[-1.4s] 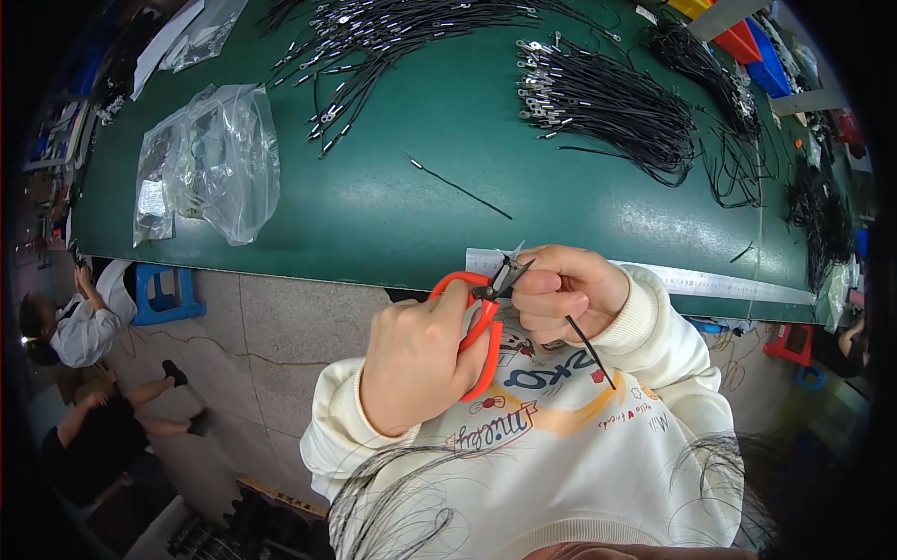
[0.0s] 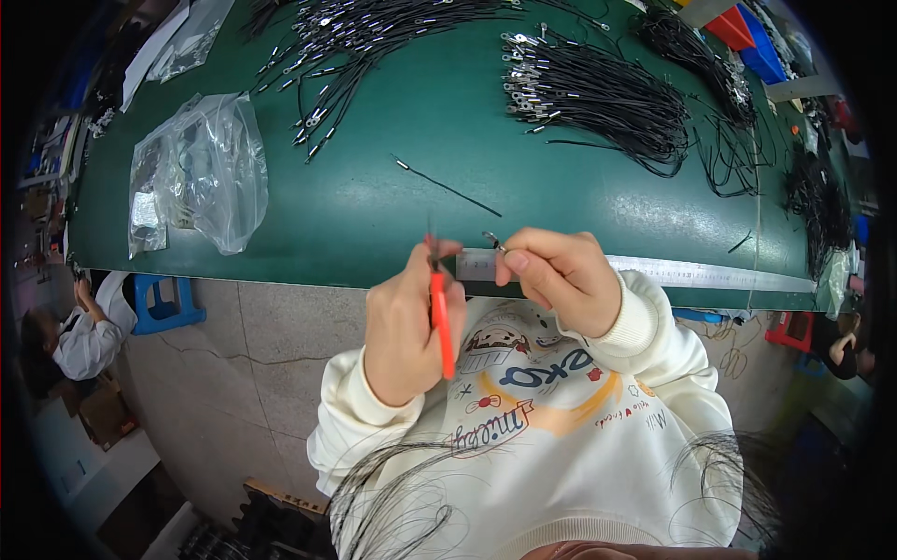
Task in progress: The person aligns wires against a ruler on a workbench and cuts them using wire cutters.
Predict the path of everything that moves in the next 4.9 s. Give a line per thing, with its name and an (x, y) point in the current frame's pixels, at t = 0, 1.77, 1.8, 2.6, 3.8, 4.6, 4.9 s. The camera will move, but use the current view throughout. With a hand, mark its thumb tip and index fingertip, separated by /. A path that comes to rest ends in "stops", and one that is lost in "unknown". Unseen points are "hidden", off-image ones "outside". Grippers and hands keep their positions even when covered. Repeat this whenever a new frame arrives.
red-handled scissors: (439, 301) (478, 319) (478, 318) (479, 320) (493, 318) stops
black wire with ring terminal: (499, 246) (516, 271) (516, 271) (526, 273) (533, 269) (528, 261) (527, 258)
left hand: (456, 286)/(453, 253) (493, 341)/(510, 361) (492, 345)/(513, 369) (495, 350)/(518, 353) (489, 330)/(477, 307) (497, 319)/(499, 317) (495, 317)/(496, 317)
right hand: (512, 259)/(502, 278) (528, 286)/(530, 276) (528, 286)/(530, 277) (546, 291)/(543, 275) (549, 289)/(547, 272) (565, 281)/(552, 261) (565, 278)/(557, 259)

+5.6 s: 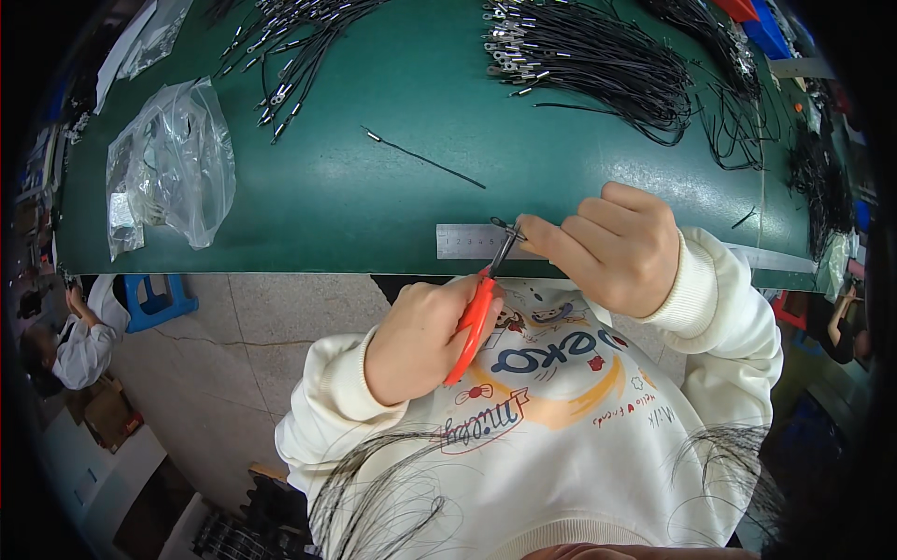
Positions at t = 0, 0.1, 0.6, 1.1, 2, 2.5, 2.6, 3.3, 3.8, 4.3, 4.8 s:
red-handled scissors: (478, 305) (474, 308) (471, 308) (472, 328) (471, 313) (478, 320) (475, 322) (386, 290) (318, 260) (328, 229) (367, 188)
black wire with ring terminal: (516, 232) (521, 235) (517, 252) (523, 248) (529, 238) (535, 252) (536, 257) (479, 119) (312, 83) stops
short black wire with metal terminal: (425, 160) (425, 160) (425, 160) (425, 160) (425, 160) (425, 160) (425, 160) (425, 160) (394, 170) hidden hidden
left hand: (497, 308)/(488, 309) (496, 309)/(488, 307) (473, 313)/(469, 281) (490, 334)/(495, 324) (494, 320)/(487, 304) (504, 349)/(515, 358) (499, 343)/(514, 354) (413, 287)/(428, 279) (339, 245)/(353, 230) (346, 215)/(362, 212) (371, 205)/(353, 187)
right hand: (547, 249)/(537, 222) (542, 254)/(536, 227) (530, 262)/(524, 304) (541, 266)/(523, 295) (540, 238)/(537, 292) (546, 256)/(569, 305) (547, 256)/(574, 304) (493, 125)/(469, 136) (409, 161)/(411, 150) (566, 71)/(561, 49) (590, 82)/(591, 73)

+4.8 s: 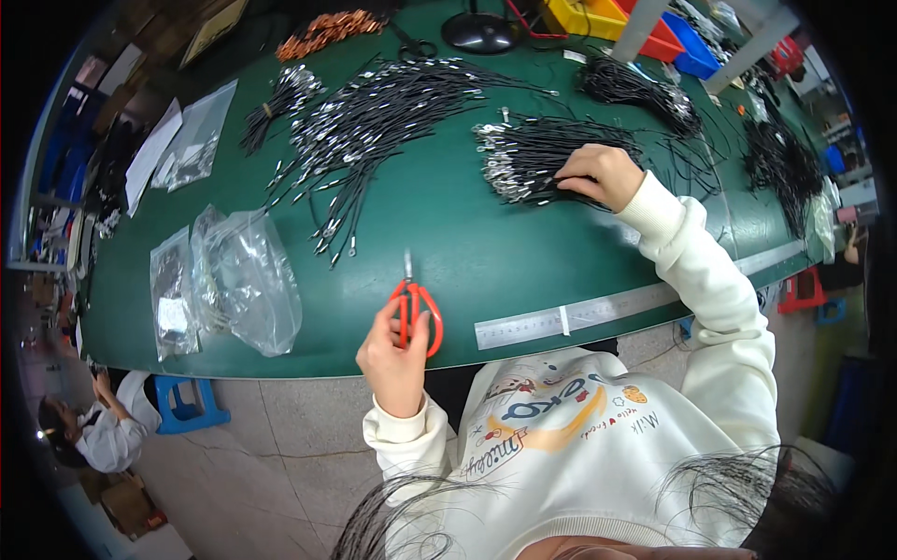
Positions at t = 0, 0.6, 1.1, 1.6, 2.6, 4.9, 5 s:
red-handled scissors: (412, 302) (406, 282) stops
pair of black wires with terminals: (561, 193) (557, 199) (552, 212) (454, 203) (495, 333) (524, 336) (524, 336)
left hand: (417, 316)/(400, 303) (560, 218)/(552, 192) (544, 219)/(538, 221) (406, 287)/(410, 282) (463, 351)/(464, 341) (468, 351)/(471, 344) (467, 352)/(471, 345)
right hand: (564, 184)/(564, 175) (571, 204)/(563, 194) (561, 210)/(560, 199) (661, 192)/(649, 147) (522, 328)/(526, 331) (576, 335)/(577, 339) (576, 333)/(577, 337)

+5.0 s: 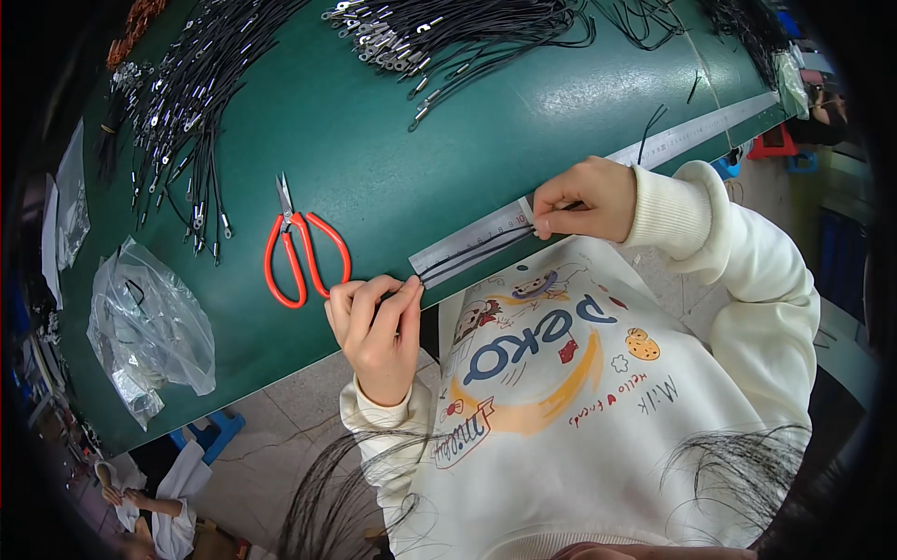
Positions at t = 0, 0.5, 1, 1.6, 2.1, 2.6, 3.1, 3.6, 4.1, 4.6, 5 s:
red-handled scissors: (299, 244) (299, 244) (299, 244) (299, 244) (288, 261) (377, 350) (517, 303) (508, 298) (366, 250) (341, 271) (329, 291)
pair of black wires with terminals: (476, 251) (478, 250) (479, 250) (477, 254) (475, 253) (429, 205) (420, 241) (407, 246) (281, 211) (264, 227) (264, 227)
left hand: (412, 292)/(411, 285) (417, 293)/(414, 284) (421, 295)/(417, 284) (412, 296)/(405, 287) (295, 297)/(274, 277) (402, 342)/(383, 306) (523, 324)/(503, 271) (505, 311)/(503, 269) (403, 246)/(403, 232) (379, 260)/(378, 241) (356, 276)/(354, 259)
right hand: (545, 229)/(547, 233) (543, 223)/(558, 220) (544, 223)/(559, 220) (542, 220)/(557, 219) (539, 220)/(549, 223) (531, 205)/(532, 211) (545, 225)/(544, 235) (534, 225)/(529, 232) (354, 172)/(369, 168) (407, 122)/(412, 120) (668, 19)/outside

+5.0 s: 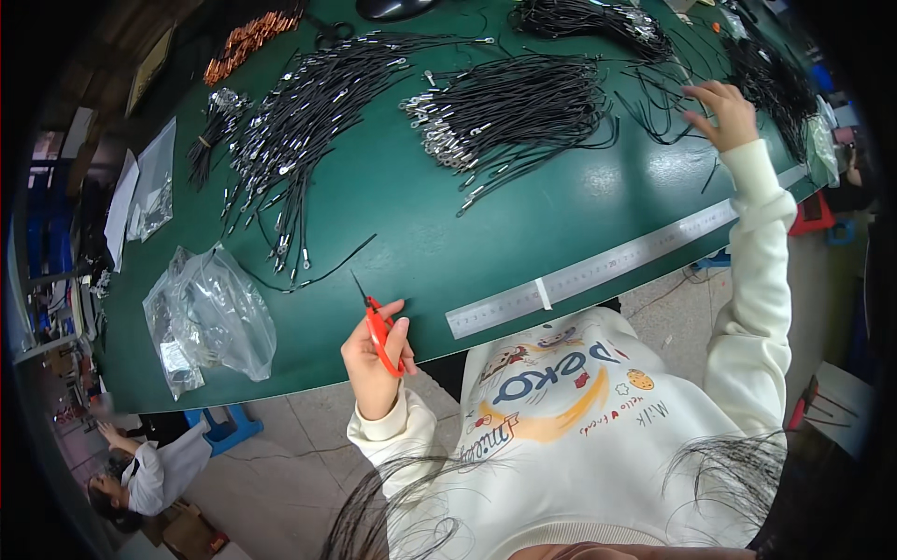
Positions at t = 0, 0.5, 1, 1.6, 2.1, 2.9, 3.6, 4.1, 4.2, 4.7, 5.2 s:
red-handled scissors: (378, 326) (392, 329) (469, 249) (325, 387) (444, 356) (433, 348) (442, 345) (436, 343) (436, 343) (439, 345) (444, 345)
pair of black wires with terminals: (507, 178) (487, 182) (491, 228) (380, 296) (528, 323) (472, 328) (473, 324) (468, 327) (468, 328) (467, 326) (501, 314)
left hand: (401, 319)/(402, 306) (419, 316)/(415, 299) (481, 243)/(474, 238) (343, 374)/(344, 373) (475, 346)/(473, 346) (451, 348)/(438, 335) (445, 343)/(430, 350) (440, 341)/(427, 343) (440, 342)/(426, 344) (447, 337)/(426, 347) (447, 339)/(428, 349)
right hand: (684, 110)/(681, 91) (511, 175)/(512, 166) (509, 221)/(510, 208) (554, 98)/(536, 91) (593, 295)/(593, 289) (492, 326)/(502, 331) (484, 319)/(501, 318) (482, 320)/(500, 318) (482, 321)/(501, 318) (484, 322)/(501, 320) (543, 305)/(553, 319)

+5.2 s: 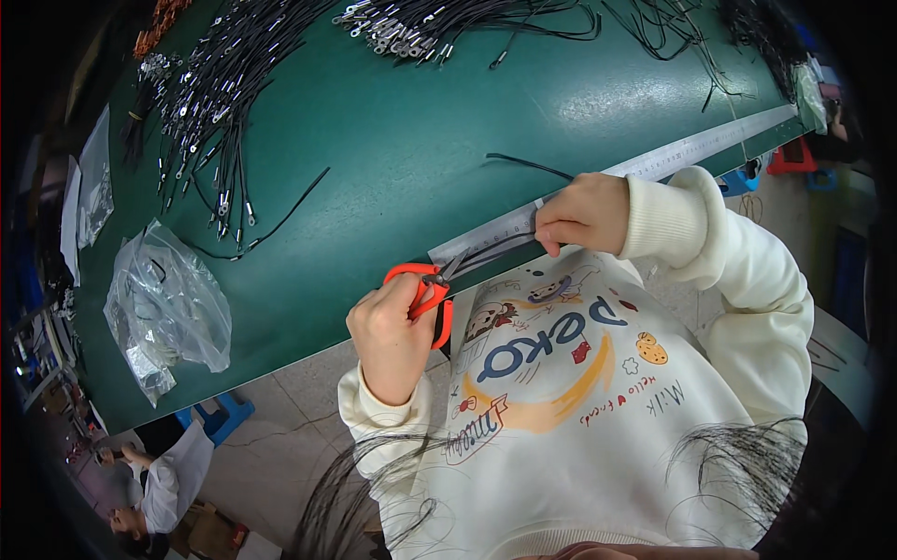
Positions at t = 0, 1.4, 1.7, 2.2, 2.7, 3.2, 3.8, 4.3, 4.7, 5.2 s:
red-handled scissors: (429, 293) (455, 358) (500, 328) (525, 305) (515, 303) (478, 281) (429, 259) (351, 275) (344, 266) (344, 266)
pair of black wires with terminals: (493, 248) (485, 250) (444, 232) (436, 234) (415, 236) (367, 233) (265, 240) (265, 240) (268, 234) hidden
left hand: (431, 285)/(409, 300) (462, 360)/(462, 317) (497, 345)/(499, 321) (527, 310)/(529, 279) (520, 317)/(503, 268) (480, 276)/(480, 255) (455, 253)/(463, 251) (359, 273)/(344, 268) (283, 228)/(275, 235) (411, 249)/(404, 242)
right hand: (544, 234)/(555, 249) (556, 223)/(564, 234) (553, 234)/(552, 253) (559, 241)/(555, 258) (541, 240)/(542, 252) (489, 214)/(494, 227) (426, 189)/(443, 203) (705, 18)/outside (613, 58)/(586, 20) (496, 191)/(457, 177)

